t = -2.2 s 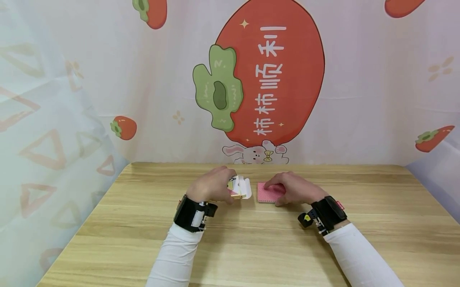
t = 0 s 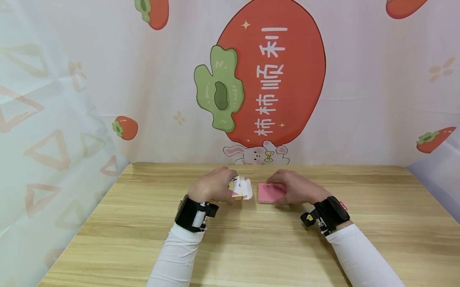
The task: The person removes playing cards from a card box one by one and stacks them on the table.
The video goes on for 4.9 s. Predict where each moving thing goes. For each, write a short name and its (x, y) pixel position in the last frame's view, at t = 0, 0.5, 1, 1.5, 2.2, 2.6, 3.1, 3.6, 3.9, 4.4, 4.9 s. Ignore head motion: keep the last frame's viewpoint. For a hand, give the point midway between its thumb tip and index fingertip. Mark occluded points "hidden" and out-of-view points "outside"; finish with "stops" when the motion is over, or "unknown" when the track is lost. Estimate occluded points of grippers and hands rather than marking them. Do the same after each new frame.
left hand: (231, 193) (234, 188) (239, 187) (243, 189) (243, 188) (241, 187) (238, 184) (236, 183) (237, 184) (238, 187) (240, 190)
right hand: (267, 195) (259, 176) (247, 185) (250, 188) (251, 190) (254, 189) (259, 185) (263, 184) (262, 179) (254, 177) (251, 186)

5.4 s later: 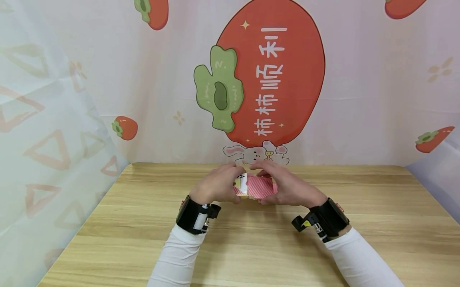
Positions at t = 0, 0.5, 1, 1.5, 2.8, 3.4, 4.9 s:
open playing card box: (241, 185) (239, 184) (237, 183) (239, 183) (233, 179) stops
pink-backed playing card: (260, 187) (260, 185) (260, 185) (268, 183) (283, 168) (277, 180) (271, 192)
left hand: (239, 190) (237, 188) (236, 187) (234, 187) (226, 183) stops
right hand: (252, 187) (253, 188) (255, 195) (264, 191) (280, 176) (274, 186) (268, 197)

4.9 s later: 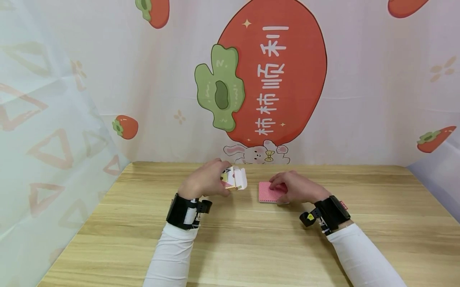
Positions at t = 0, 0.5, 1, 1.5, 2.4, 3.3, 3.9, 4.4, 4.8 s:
open playing card box: (234, 178) (233, 178) (234, 179) (234, 179) (234, 179) (244, 184) (246, 185) (249, 186) (250, 186)
left hand: (226, 182) (227, 182) (227, 183) (228, 184) (228, 184) (237, 188) (242, 189) (246, 190) (247, 190)
right hand: (269, 197) (269, 198) (270, 198) (270, 197) (268, 197) (256, 178) (249, 187) (253, 187) (255, 189)

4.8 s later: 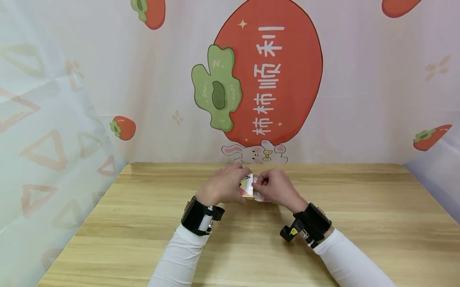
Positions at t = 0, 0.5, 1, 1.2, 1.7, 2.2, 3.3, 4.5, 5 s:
open playing card box: (247, 186) (244, 184) (240, 182) (238, 181) (236, 181) (238, 182) stops
left hand: (245, 190) (242, 189) (238, 185) stops
right hand: (252, 189) (250, 187) (254, 183) (257, 182) (261, 181) (252, 183) (252, 190) (250, 193) (250, 193)

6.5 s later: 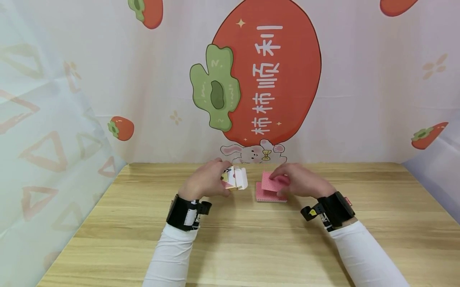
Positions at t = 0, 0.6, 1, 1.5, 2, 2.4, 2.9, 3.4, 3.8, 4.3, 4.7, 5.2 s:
pink-backed playing card: (275, 183) (269, 189) stops
right hand: (271, 188) (266, 195) stops

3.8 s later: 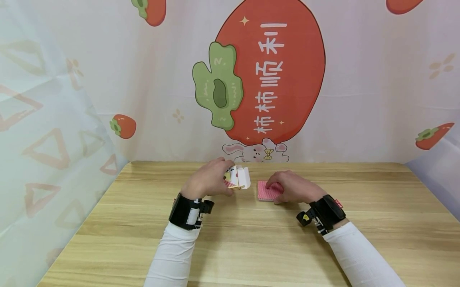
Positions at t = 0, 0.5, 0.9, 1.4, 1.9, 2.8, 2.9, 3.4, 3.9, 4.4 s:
open playing card box: (236, 177) (237, 177) (237, 178) (237, 178) (238, 179) (244, 182) (245, 182) (245, 183) (244, 182) (242, 181)
left hand: (230, 181) (230, 182) (230, 183) (230, 183) (231, 183) (239, 185) (240, 186) (242, 188) (242, 187) (239, 184)
right hand: (267, 197) (268, 197) (267, 196) (266, 195) (266, 191) (250, 181) (250, 182) (249, 187) (251, 189) (253, 185)

